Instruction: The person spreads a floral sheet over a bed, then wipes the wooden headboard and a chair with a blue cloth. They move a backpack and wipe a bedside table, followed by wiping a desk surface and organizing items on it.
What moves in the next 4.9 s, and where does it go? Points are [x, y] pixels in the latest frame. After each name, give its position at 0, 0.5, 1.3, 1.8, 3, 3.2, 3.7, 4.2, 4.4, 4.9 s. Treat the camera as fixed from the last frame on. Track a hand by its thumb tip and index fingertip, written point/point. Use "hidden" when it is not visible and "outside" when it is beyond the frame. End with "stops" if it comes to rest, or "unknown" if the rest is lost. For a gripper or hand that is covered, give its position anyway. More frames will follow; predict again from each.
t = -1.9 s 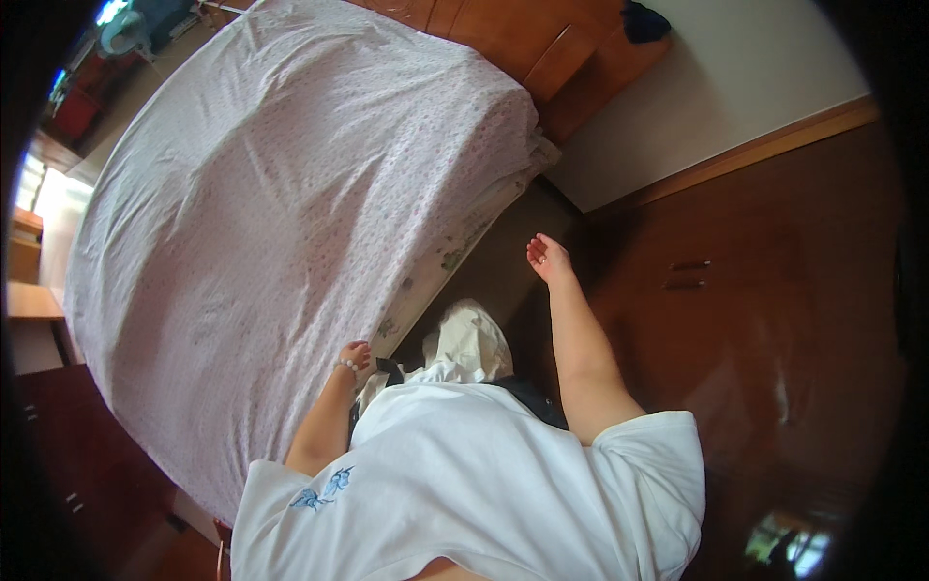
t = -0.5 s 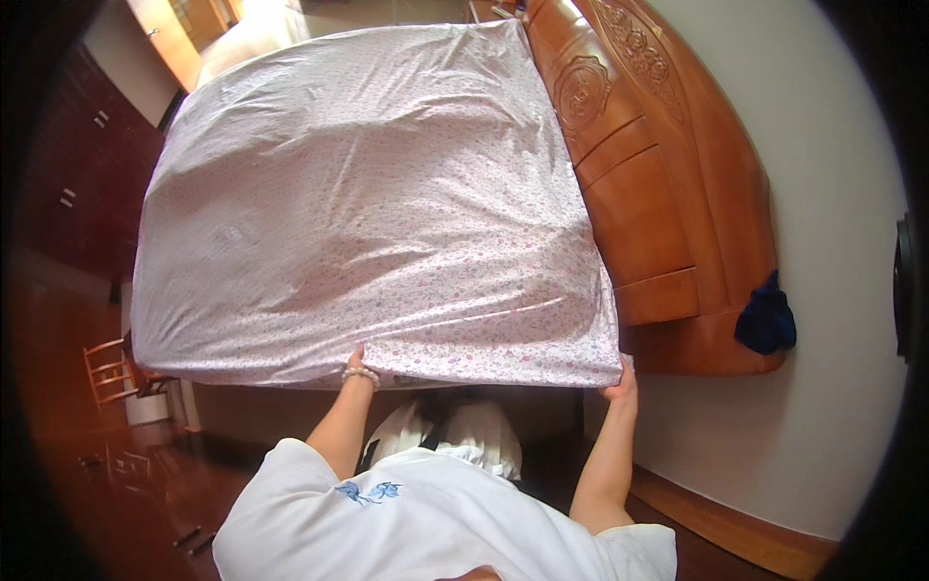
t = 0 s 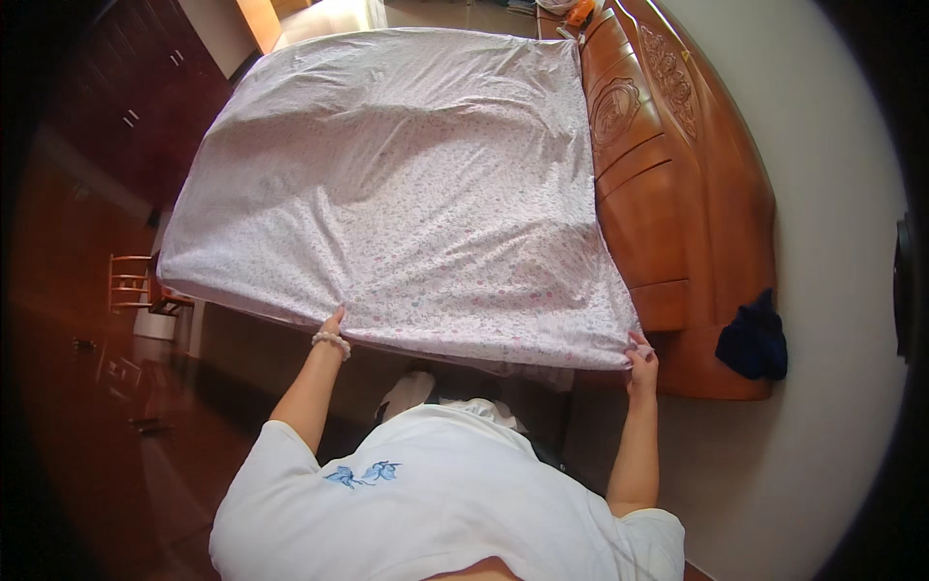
pale pink floral sheet: [404, 189] [401, 195] [393, 212] [394, 220] [361, 126] [356, 113] [343, 100] [372, 133] stops
stack of folded beige, pink and grey clothes: hidden hidden hidden hidden [529, 212] [529, 212] [529, 212] [529, 212] [539, 219] [542, 237]
left hand: [341, 305]/[347, 324] [332, 320]/[338, 331] [362, 369]/[362, 386] [372, 387]/[378, 396] [279, 205]/[278, 207] [260, 165]/[263, 164] [284, 179]/[292, 179] [434, 244]/[434, 258] [495, 231]/[479, 249] [519, 251]/[489, 247]
right hand: [627, 349]/[631, 331] [627, 367]/[629, 345] [631, 392]/[634, 381] [612, 397]/[620, 399] [652, 59]/[655, 64] outside [523, 33]/[509, 23] [564, 182]/[593, 169] [588, 231]/[596, 247] [581, 256]/[575, 271]

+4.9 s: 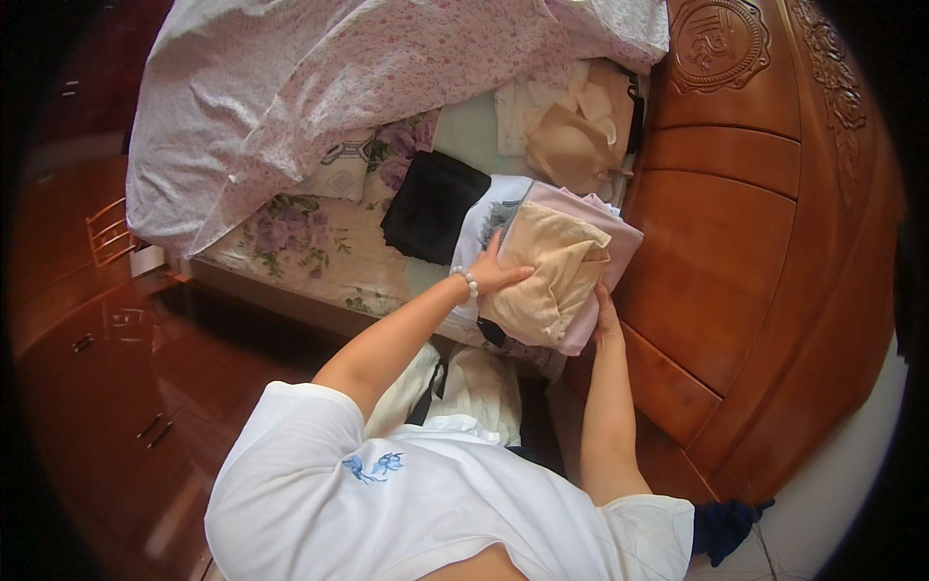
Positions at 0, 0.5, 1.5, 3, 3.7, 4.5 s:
pale pink floral sheet: [341, 58] [341, 58] [341, 58] [341, 58] outside [369, 61]
stack of folded beige, pink and grey clothes: [555, 272] [547, 294] [465, 115] [600, 134] [614, 139] [614, 139]
left hand: [523, 273]/[492, 234] [501, 322]/[509, 271] [438, 114]/[440, 101] [529, 139]/[513, 111] [429, 60]/[435, 52] [470, 349]/[480, 342]
right hand: [595, 283]/[586, 277] [578, 319]/[596, 298] [519, 127]/[529, 126] [595, 122]/[622, 99] [567, 118]/[596, 94] [624, 142]/[624, 122]

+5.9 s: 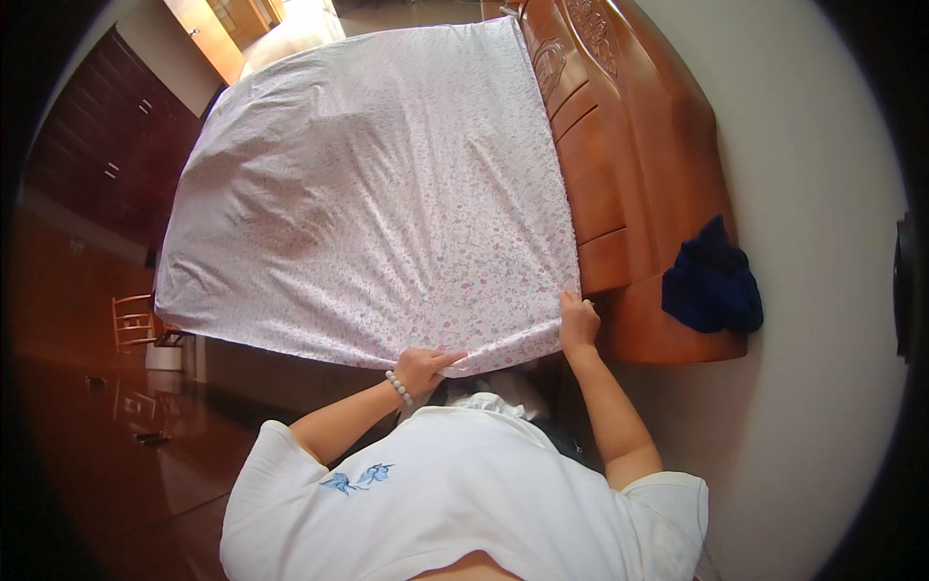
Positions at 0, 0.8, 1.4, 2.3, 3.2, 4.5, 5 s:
pale pink floral sheet: [377, 196] [370, 215] [370, 184] [372, 223] [333, 213] [289, 236] [366, 180]
left hand: [445, 368]/[464, 354] [470, 389]/[488, 379] [484, 403]/[485, 401] [364, 368]/[374, 362] [304, 365]/[321, 364] [255, 303]/[248, 289] [349, 343]/[345, 323]
right hand: [567, 304]/[564, 298] [585, 337]/[575, 314] [568, 371]/[569, 343] [544, 372]/[548, 366] [383, 266]/[367, 252] [293, 331]/[284, 319] [343, 275]/[332, 263]

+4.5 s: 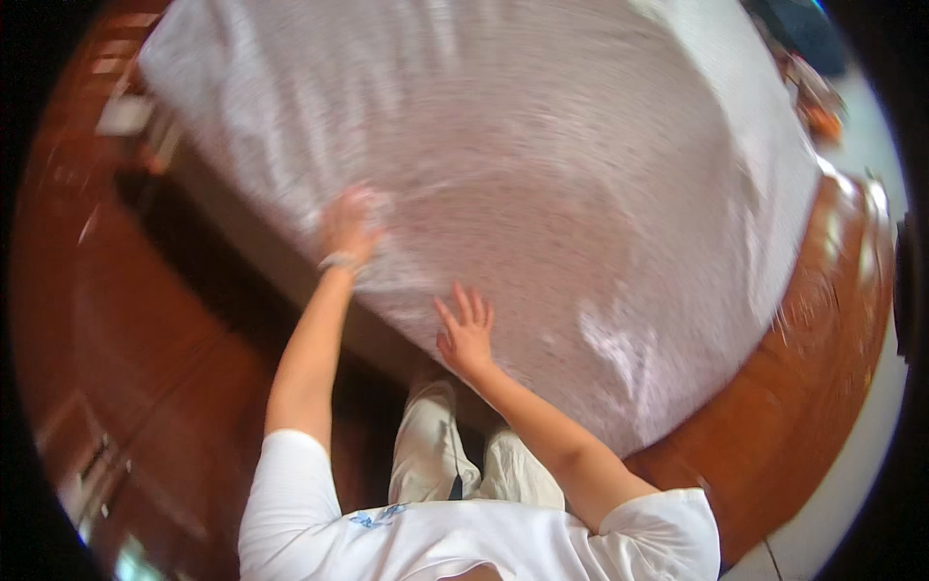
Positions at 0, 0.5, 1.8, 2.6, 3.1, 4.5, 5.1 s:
pale pink floral sheet: [508, 174] [631, 201] [517, 46] stops
dark blue cloth: [699, 538] [699, 538] [738, 480] [842, 360] [804, 340] [620, 464] [608, 476]
left hand: [379, 226]/[379, 194] [477, 351]/[483, 321] [725, 534]/[741, 533] [838, 405]/[848, 398] [798, 403]/[809, 386] [626, 511]/[643, 499] [617, 507]/[626, 500]
right hand: [444, 342]/[438, 316] [612, 438]/[618, 428] [721, 548]/[739, 542] [850, 411]/[850, 401] [797, 390]/[816, 377] [622, 521]/[637, 509] [625, 518]/[629, 511]

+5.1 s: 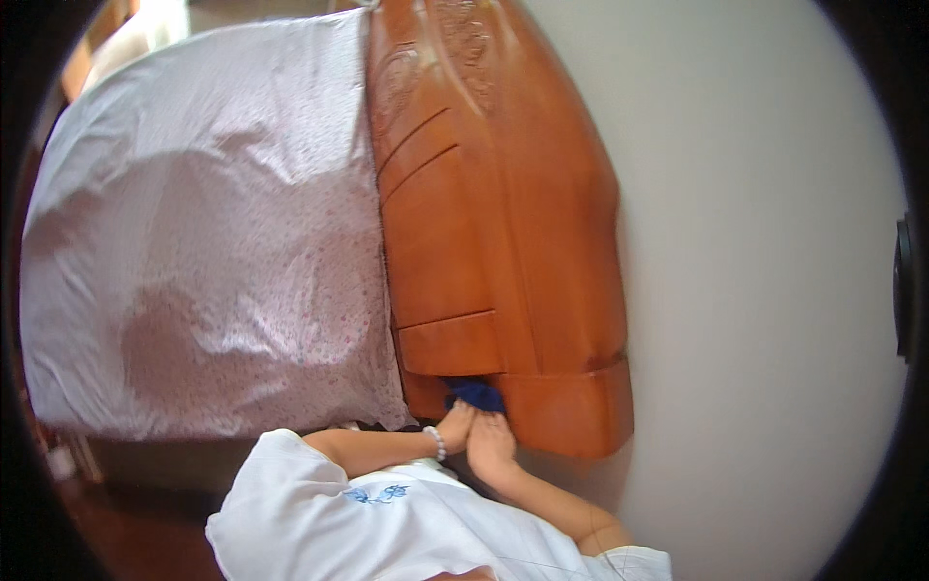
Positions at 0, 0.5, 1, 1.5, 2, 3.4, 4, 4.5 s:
dark blue cloth: [475, 395] [560, 204] [561, 266] [519, 391] [288, 436] hidden hidden hidden
left hand: [470, 421]/[473, 405] [577, 266]/[575, 217] [568, 319]/[572, 283] [509, 420]/[519, 397] [282, 420]/[286, 406] unknown
right hand: [467, 427]/[470, 414] [562, 278]/[573, 239] [571, 315]/[577, 303] [511, 425]/[514, 416] [290, 411]/[284, 404] unknown

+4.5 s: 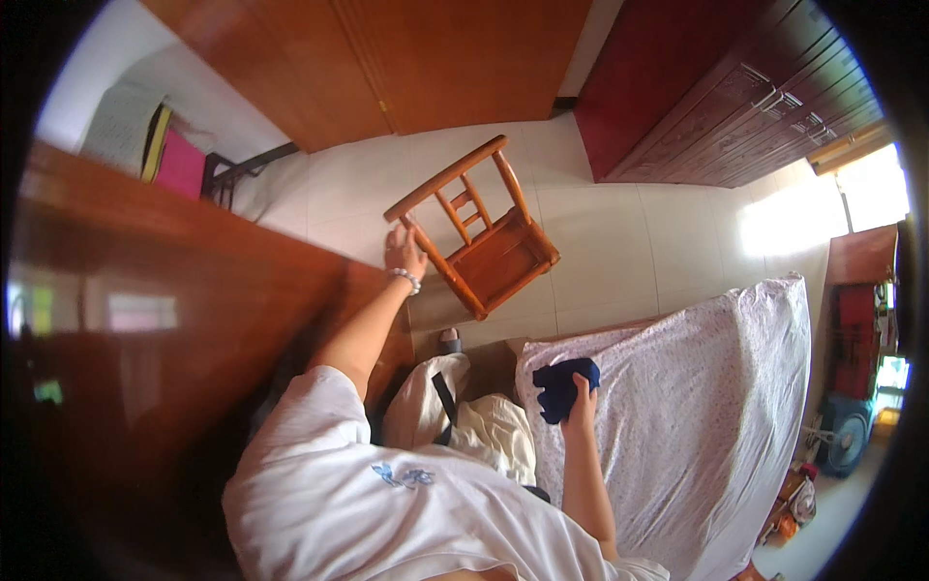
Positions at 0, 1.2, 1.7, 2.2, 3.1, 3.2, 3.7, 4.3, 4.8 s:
dark blue cloth: [563, 388] [625, 190] [646, 207] [597, 195] [560, 242] [560, 240] [535, 269] [544, 232] [549, 256]
small wooden chair: [485, 244] [585, 223] [582, 224] [582, 218] [607, 212] [605, 213] [602, 208] [600, 204] [595, 210]
left hand: [424, 256]/[412, 230] [553, 223]/[547, 199] [541, 227]/[540, 202] [559, 201]/[556, 191] [585, 192]/[562, 178] [585, 181]/[562, 171] [585, 171]/[570, 170] [587, 175]/[574, 173] [595, 190]/[586, 191]
right hand: [579, 376]/[577, 371] [621, 192]/[626, 181] [642, 206]/[647, 199] [584, 206]/[601, 190] [549, 242]/[564, 240] [543, 244]/[561, 235] [524, 272]/[529, 254] [541, 235]/[542, 228] [558, 261]/[549, 260]

